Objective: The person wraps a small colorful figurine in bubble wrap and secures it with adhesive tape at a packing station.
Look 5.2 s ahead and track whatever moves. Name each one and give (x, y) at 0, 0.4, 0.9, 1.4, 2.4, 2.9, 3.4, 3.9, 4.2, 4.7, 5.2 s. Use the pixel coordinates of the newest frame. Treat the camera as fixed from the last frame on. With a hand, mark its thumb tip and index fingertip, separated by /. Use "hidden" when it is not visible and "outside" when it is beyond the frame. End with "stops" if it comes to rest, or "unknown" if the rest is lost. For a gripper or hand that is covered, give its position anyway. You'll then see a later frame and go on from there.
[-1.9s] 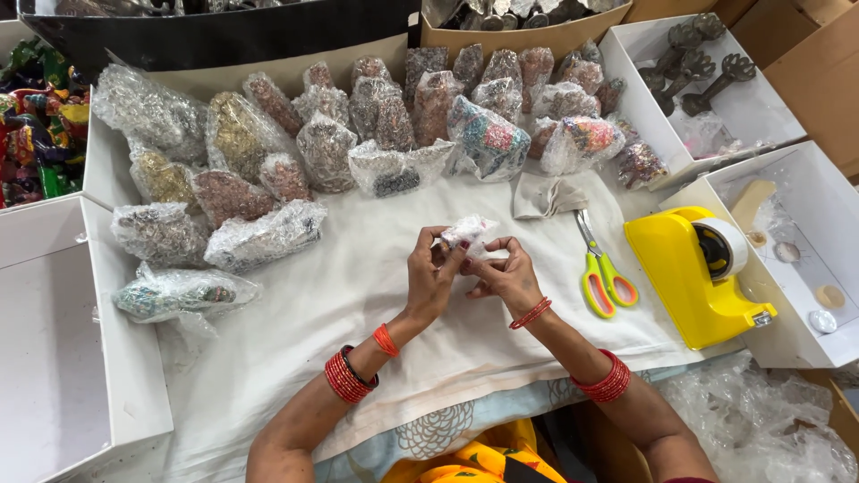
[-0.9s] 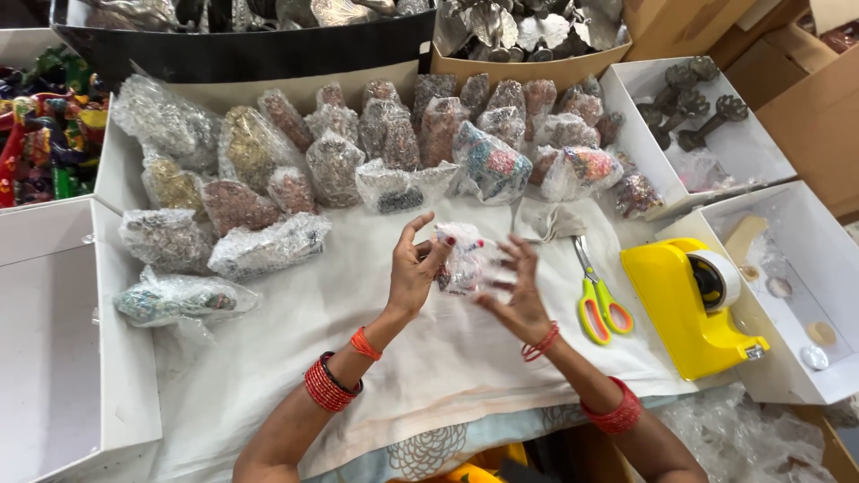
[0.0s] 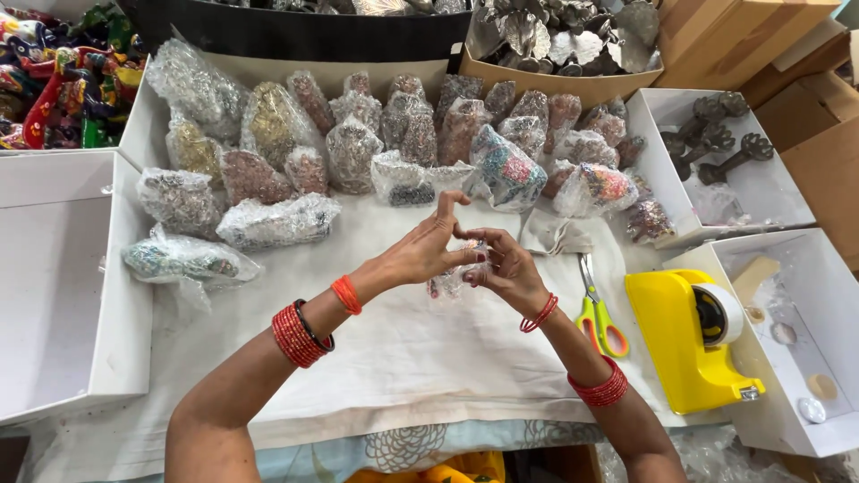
small colorful figurine in bubble wrap: (459, 266) (468, 249) (465, 255) (463, 262) (458, 269) (457, 248) (473, 245) (469, 254) (465, 246) stops
left hand: (480, 256)/(465, 198) (466, 260)/(453, 229) (460, 267)/(455, 233) (451, 282)/(449, 243) (441, 285)/(443, 262) (448, 273)/(441, 246) (466, 266)/(459, 240) stops
right hand: (469, 272)/(470, 234) (477, 262)/(489, 235) (478, 268)/(478, 244) (475, 275)/(476, 253) (475, 276)/(471, 257) (482, 268)/(485, 239) (498, 253)/(495, 251) (493, 262)/(496, 260) (493, 258)/(497, 235) (492, 261)/(489, 256) (493, 259)/(495, 241)

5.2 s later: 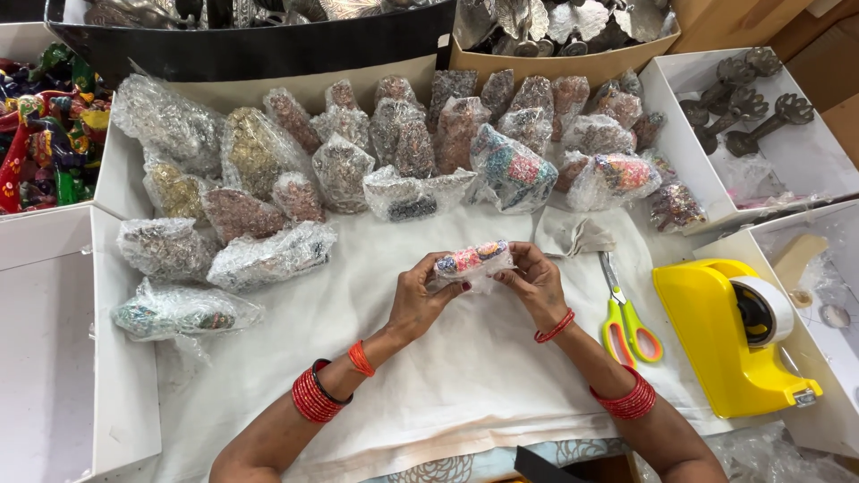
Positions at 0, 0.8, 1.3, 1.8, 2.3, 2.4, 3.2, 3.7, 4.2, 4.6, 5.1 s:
small colorful figurine in bubble wrap: (472, 260) (474, 261) (475, 273) (472, 271) (465, 279) (466, 281) (472, 272) (474, 275) (471, 279) stops
right hand: (501, 270)/(501, 249) (498, 271)/(498, 255) (499, 274)/(506, 272) (496, 275)/(491, 260) (485, 286)/(479, 265) (486, 284)/(481, 273) (499, 276)/(498, 274) (494, 280)/(493, 279) (487, 287)/(482, 271) stops

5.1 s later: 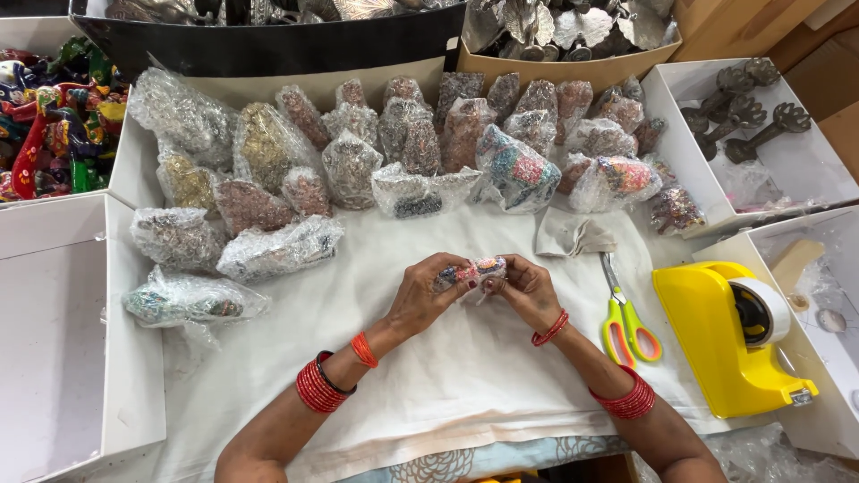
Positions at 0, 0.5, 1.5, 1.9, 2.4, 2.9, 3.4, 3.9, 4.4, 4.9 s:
left hand: (472, 284)/(466, 265) (472, 284)/(461, 256) (471, 293)/(474, 266) (473, 295)/(469, 267) (463, 277)/(461, 256) (459, 272)/(458, 255) (456, 271)/(458, 258) (470, 288)/(461, 248) (469, 286)/(466, 260) (477, 294)/(470, 263)

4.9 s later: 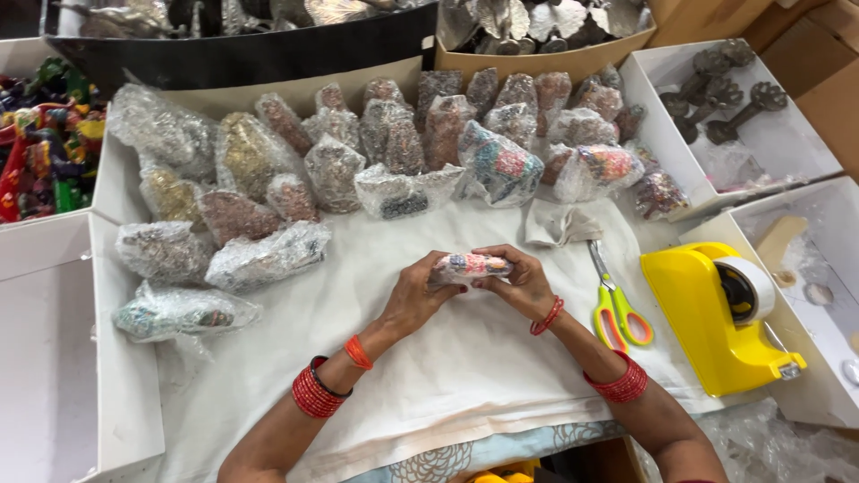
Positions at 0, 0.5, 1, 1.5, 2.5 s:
small colorful figurine in bubble wrap: (472, 266) (466, 270) (462, 278) stops
right hand: (480, 284)/(477, 253) (469, 300)/(467, 249) (468, 291)/(469, 267) (675, 146)/(659, 128) (691, 149)/(687, 133)

